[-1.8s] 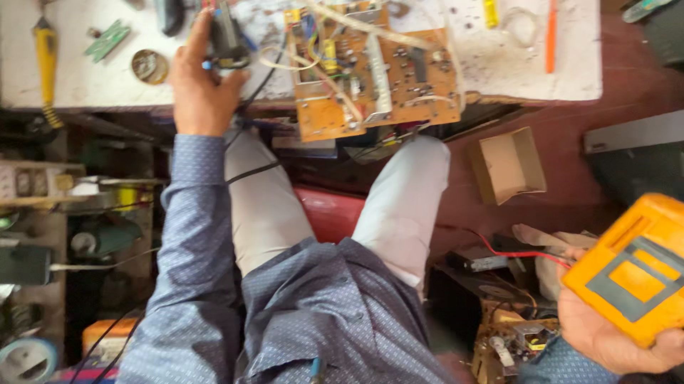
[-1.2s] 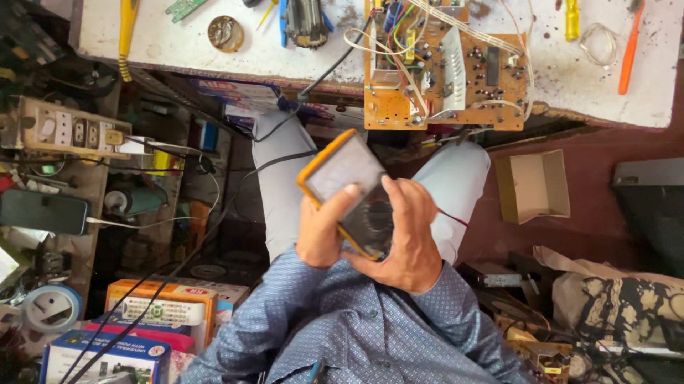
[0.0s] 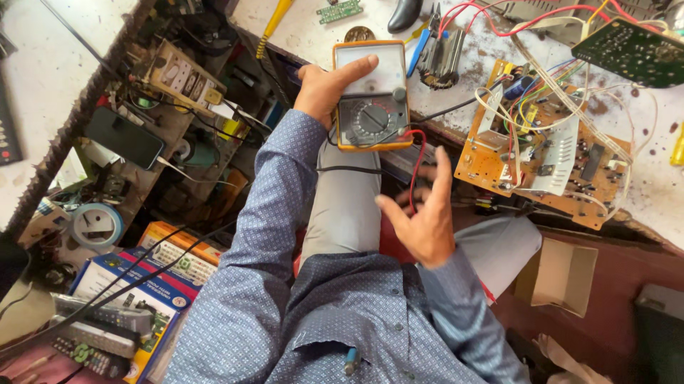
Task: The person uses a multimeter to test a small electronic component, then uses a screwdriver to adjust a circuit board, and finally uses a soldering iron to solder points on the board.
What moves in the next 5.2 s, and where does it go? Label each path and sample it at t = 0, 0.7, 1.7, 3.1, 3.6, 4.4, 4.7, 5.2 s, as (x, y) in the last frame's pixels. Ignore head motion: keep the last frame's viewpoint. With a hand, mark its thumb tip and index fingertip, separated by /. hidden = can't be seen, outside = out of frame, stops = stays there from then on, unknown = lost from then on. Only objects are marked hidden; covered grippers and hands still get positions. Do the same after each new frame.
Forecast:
yellow analog multimeter: (371, 95) (367, 40) (373, 33) (358, 34) (356, 27) (359, 31) (363, 32) (369, 33)
red test probe with lead: (417, 171) (417, 171) (403, 199) (395, 216) (404, 212) (425, 223) (422, 222) (402, 203)
left hand: (370, 62)/(333, 68) (339, 83)/(339, 81) (378, 60)/(359, 51) (361, 55)/(337, 43) (367, 61)/(342, 38) (362, 61)/(345, 40) (347, 57)/(363, 49) (355, 60)/(365, 56)
right hand: (383, 203)/(438, 153) (360, 99)/(401, 70) (399, 209)/(400, 205) (390, 226)/(392, 217) (396, 217)/(398, 213) (417, 220)/(422, 216) (416, 222)/(418, 220) (401, 206)/(405, 191)

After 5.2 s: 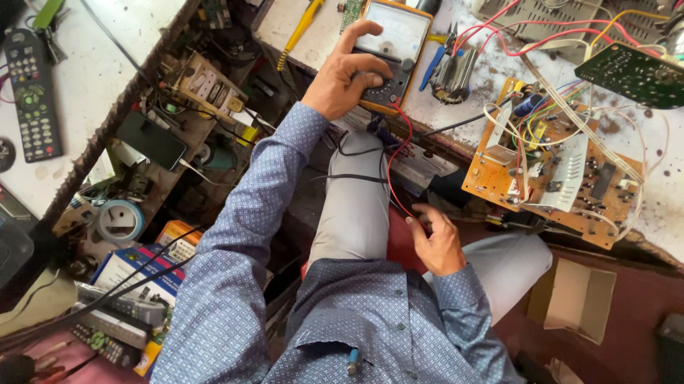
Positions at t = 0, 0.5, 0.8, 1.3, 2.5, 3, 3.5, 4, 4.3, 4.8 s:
red test probe with lead: (413, 218) (425, 235) (445, 253) (553, 327) (461, 263) (501, 220) (491, 141) (465, 104) (477, 108) (521, 216)
black test probe with lead: (421, 217) (417, 228) (435, 248) hidden (440, 221) (411, 135) (414, 124) (421, 115) (417, 116) (423, 119)
black flyback transformer: (454, 75) (454, 75) (454, 75) (454, 75) (454, 75) (454, 75) (454, 75) (462, 69) (470, 77) (465, 90)
left hand: (375, 80)/(385, 77) (381, 74)/(388, 71) (387, 81)/(385, 72) (388, 77)/(386, 55) (435, 234)/(453, 221) (423, 133)/(419, 121) (427, 116)/(419, 106) (432, 117)/(427, 103) (434, 113)/(432, 104) (437, 118)/(437, 114)
right hand: (412, 220)/(416, 206) (416, 235)/(419, 227) (431, 255)/(440, 249) (542, 321)/(547, 316) (450, 229)/(461, 216) (505, 231)/(505, 192) (473, 131)/(482, 124) (458, 75)/(486, 53) (467, 78)/(481, 73) (518, 221)/(523, 205)

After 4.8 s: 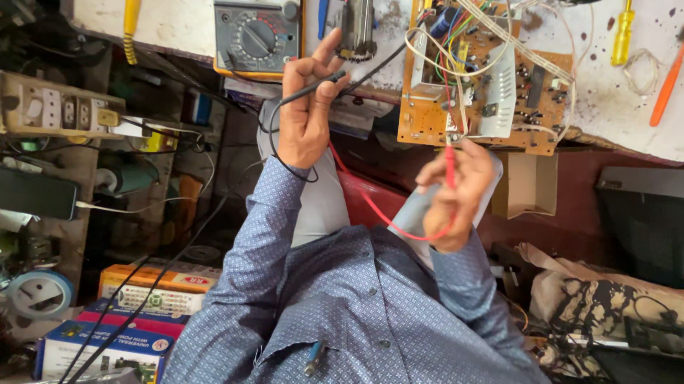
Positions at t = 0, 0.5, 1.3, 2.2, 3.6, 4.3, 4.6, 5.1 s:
red test probe with lead: (450, 169) (433, 167) (396, 112) (397, 103) (386, 89) stops
black test probe with lead: (313, 87) (309, 88) (332, 102) (335, 92) stops
left hand: (328, 82)/(326, 75) (326, 80)/(324, 65) (345, 94)/(335, 86) (349, 85)/(343, 71) stops
right hand: (449, 177)/(450, 154) (427, 158)/(446, 147) (388, 107)/(394, 95) (390, 95)/(395, 92) (378, 86)/(383, 74) stops

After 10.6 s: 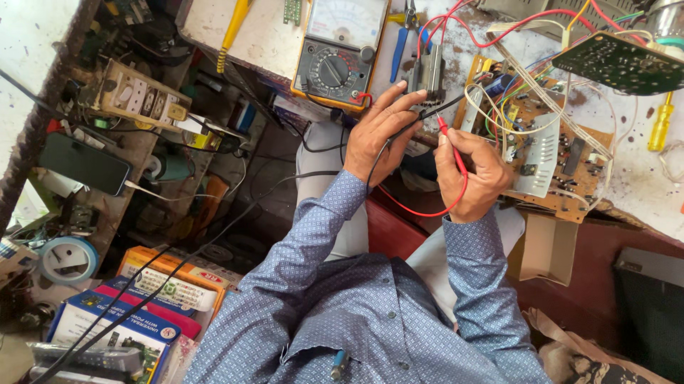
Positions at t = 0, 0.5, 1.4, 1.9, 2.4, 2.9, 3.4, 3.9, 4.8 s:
red test probe with lead: (450, 142) (455, 141) (459, 133) (462, 131) stops
right hand: (446, 137)/(451, 133) (448, 135)/(456, 128) (451, 127)/(458, 120) (454, 128)/(459, 118) stops

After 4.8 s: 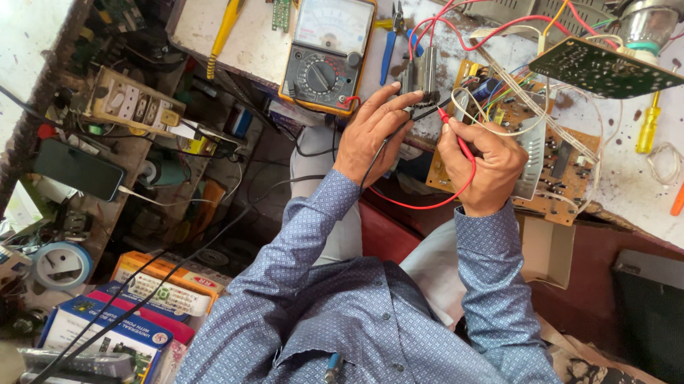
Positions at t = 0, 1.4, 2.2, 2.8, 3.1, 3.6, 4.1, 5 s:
red test probe with lead: (454, 132) (453, 132) (453, 133) (453, 132) (455, 132) (456, 132) (447, 142) (432, 135)
left hand: (408, 123)/(405, 118) (406, 124)/(406, 117) (405, 123)/(405, 114) (406, 122)/(405, 114) (406, 122)/(413, 99) (406, 119)/(408, 103) stops
right hand: (448, 127)/(453, 120) (447, 127)/(453, 122) (448, 128)/(453, 121) (447, 128)/(454, 122) (449, 127)/(456, 121) (450, 127)/(456, 122) (440, 138)/(446, 130) (426, 132)/(431, 121)

